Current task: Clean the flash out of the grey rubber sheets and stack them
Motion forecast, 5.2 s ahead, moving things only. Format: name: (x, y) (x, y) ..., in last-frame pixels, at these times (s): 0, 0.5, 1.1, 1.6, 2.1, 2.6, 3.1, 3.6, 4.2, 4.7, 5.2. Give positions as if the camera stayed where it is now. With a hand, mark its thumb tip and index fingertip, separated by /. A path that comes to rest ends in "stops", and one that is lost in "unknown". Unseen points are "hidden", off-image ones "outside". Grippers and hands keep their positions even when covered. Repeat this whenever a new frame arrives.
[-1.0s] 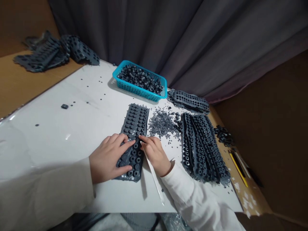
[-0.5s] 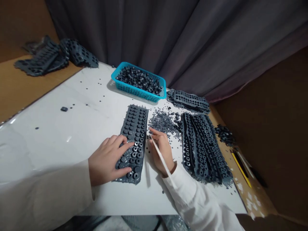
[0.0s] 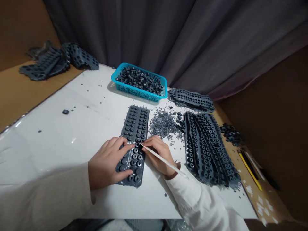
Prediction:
thin white stick tool: (163, 160) (158, 176) (165, 161) (168, 156) (163, 162) (163, 146) (168, 146) (160, 148) (162, 133) (164, 127) (157, 134)
right hand: (143, 149)/(142, 148) (143, 149)/(139, 149) (144, 149)/(143, 149) (152, 139)/(149, 137) (143, 143)/(141, 144) (145, 138)/(143, 138) (152, 130)/(149, 129) (145, 132)/(142, 133) (146, 128)/(144, 128) (151, 119)/(148, 119) (145, 122)/(143, 123)

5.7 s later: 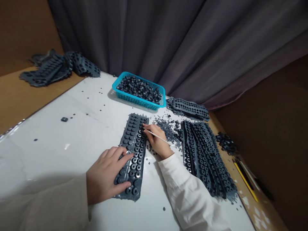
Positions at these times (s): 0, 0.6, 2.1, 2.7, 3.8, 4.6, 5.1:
thin white stick tool: (158, 137) (157, 147) (172, 133) (163, 142) (167, 145) (166, 139) (164, 140)
left hand: (129, 178)/(133, 157) (129, 177)/(133, 157) (128, 177)/(133, 158) (127, 176)/(132, 159) (138, 133)/(138, 130) (140, 130)/(139, 131) (140, 131)/(139, 131)
right hand: (145, 131)/(143, 131) (145, 131)/(141, 129) (162, 123)/(160, 124) (146, 136)/(145, 136) (151, 133)/(149, 134) (148, 134)/(147, 135) (148, 134)/(146, 135)

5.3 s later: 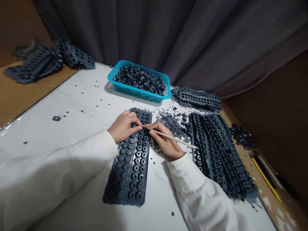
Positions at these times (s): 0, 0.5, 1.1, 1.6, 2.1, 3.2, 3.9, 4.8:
thin white stick tool: (171, 138) (171, 137) (181, 136) (164, 138) (160, 143) (165, 126) (163, 130) (164, 122)
left hand: (142, 127)/(141, 127) (142, 127)/(141, 128) (141, 129)/(141, 126) (140, 129)/(141, 120) stops
right hand: (151, 131)/(149, 132) (151, 131)/(149, 130) (161, 122)/(159, 122) (147, 127)/(145, 126) (145, 127)/(142, 126) (148, 121)/(146, 121) (149, 118)/(146, 116) (148, 116)/(146, 117)

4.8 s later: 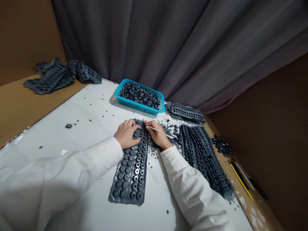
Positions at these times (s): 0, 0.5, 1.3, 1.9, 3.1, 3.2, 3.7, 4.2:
thin white stick tool: (160, 132) (167, 134) outside outside (162, 216) (163, 219) (174, 203) (163, 219)
left hand: (139, 137)/(141, 128) (140, 137)/(141, 129) (110, 209)/(119, 205) (109, 203)/(122, 204) (108, 204)/(123, 204) stops
right hand: (147, 127)/(145, 127) (158, 125)/(156, 123) (129, 221)/(125, 216) (128, 214)/(125, 213) (131, 203)/(129, 199) (131, 201)/(130, 198) (151, 173)/(147, 171) (132, 202)/(130, 196)

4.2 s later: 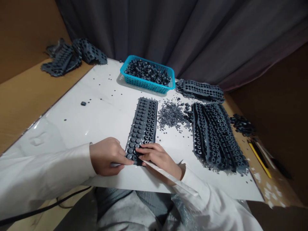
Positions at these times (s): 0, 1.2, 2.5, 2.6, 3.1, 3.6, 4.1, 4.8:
thin white stick tool: (170, 177) (169, 187) (169, 188) (168, 192) (194, 144) (171, 154) stops
left hand: (122, 164)/(134, 165) (121, 165)/(133, 166) (122, 165)/(133, 165) (122, 166)/(133, 166) (121, 165)/(134, 166) (131, 150)/(131, 153) (134, 149)/(135, 151) (134, 150)/(135, 151)
right hand: (142, 163)/(140, 159) (142, 161)/(139, 160) (142, 160)/(138, 160) (142, 159)/(139, 159) (176, 123)/(174, 119) (145, 155)/(143, 155) stops

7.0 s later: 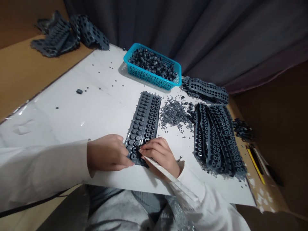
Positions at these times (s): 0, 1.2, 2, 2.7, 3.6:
thin white stick tool: (170, 177) (170, 166) (169, 164) (186, 145) (174, 154)
left hand: (127, 162)/(130, 165) (121, 162)/(134, 164) (120, 163)/(134, 164) stops
right hand: (142, 157)/(139, 155) (144, 148)/(143, 147) (144, 147)/(142, 147) (159, 129)/(157, 127) (156, 129)/(152, 127)

